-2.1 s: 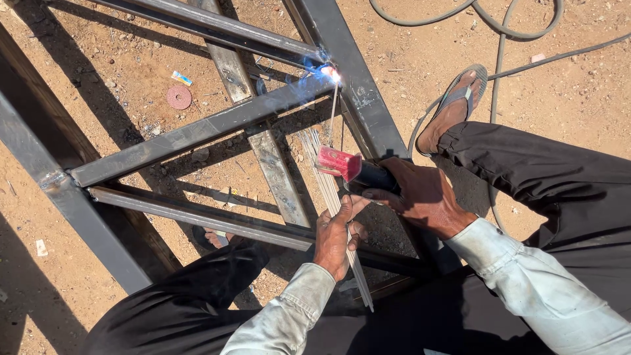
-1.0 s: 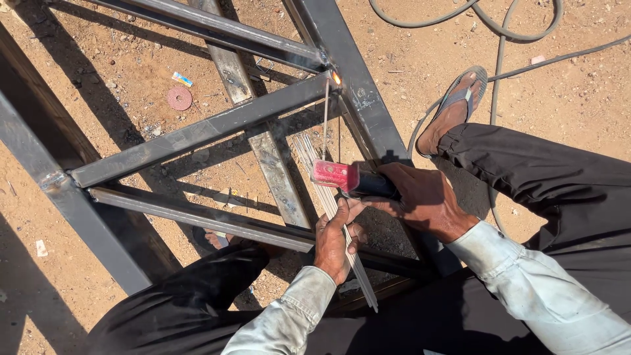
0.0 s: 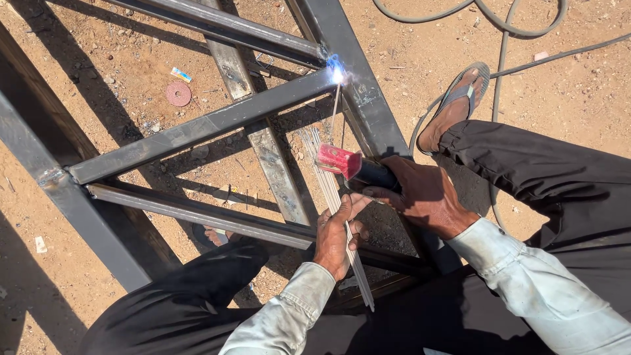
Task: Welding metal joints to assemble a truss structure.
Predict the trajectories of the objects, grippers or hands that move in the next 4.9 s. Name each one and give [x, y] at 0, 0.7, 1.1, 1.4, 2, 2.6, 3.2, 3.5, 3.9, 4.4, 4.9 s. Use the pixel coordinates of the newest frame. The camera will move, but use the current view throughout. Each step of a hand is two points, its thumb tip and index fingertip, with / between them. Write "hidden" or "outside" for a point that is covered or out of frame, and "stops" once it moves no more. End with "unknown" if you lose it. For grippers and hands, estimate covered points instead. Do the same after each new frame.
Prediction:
red and black electrode holder: [364, 170] [365, 170] [365, 170] [364, 170] [472, 109] [536, 136] [339, 124] [245, 228] [323, 282] [349, 314] [340, 338]
bundle of welding rods: [338, 216] [338, 216] [338, 216] [338, 217] [112, 221] [47, 264] [69, 262] [19, 319] [8, 296] [4, 268] outside
left hand: [345, 193]/[361, 200] [347, 194]/[362, 201] [348, 194]/[363, 201] [347, 195]/[363, 201] [88, 192]/[124, 180] [51, 240]/[95, 196] [62, 289]/[121, 213] outside/[62, 254] outside/[62, 229] [30, 272]/[97, 210] outside/[70, 243]
right hand: [371, 198]/[385, 162] [372, 198]/[387, 162] [371, 197]/[387, 164] [374, 198]/[387, 160] [460, 134]/[453, 117] [558, 155]/[502, 125] [387, 154]/[330, 112] [277, 247]/[220, 171] [345, 285]/[313, 271] [375, 315]/[331, 317] [367, 333]/[322, 328]

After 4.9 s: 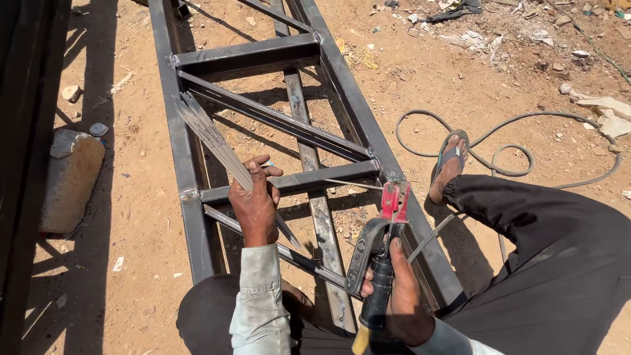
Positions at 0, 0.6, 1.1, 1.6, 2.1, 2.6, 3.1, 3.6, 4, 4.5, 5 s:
red and black electrode holder: [382, 251] [381, 233] [304, 222] [243, 209] [242, 201] [275, 203] [297, 210] [281, 202] [238, 221] [230, 226] [230, 225]
bundle of welding rods: [238, 170] [250, 202] [272, 228] [228, 235] [223, 219] [184, 207] [174, 200] [243, 221] [232, 256] [226, 257] [227, 257]
left hand: [255, 160]/[270, 158] [279, 200]/[291, 200] [280, 235]/[276, 220] [228, 227]/[221, 225] [216, 222]/[215, 213] [188, 225]/[181, 210] [181, 217]/[169, 196] [237, 228]/[233, 212] [231, 250]/[232, 256] stops
right hand: [399, 240]/[370, 250] [394, 221]/[371, 229] [313, 209]/[295, 217] [251, 220]/[248, 222] [264, 213]/[248, 213] [275, 198]/[275, 213] [299, 201]/[297, 218] [289, 203]/[281, 214] [253, 221]/[249, 229] [242, 227]/[238, 235] [243, 227]/[241, 235]

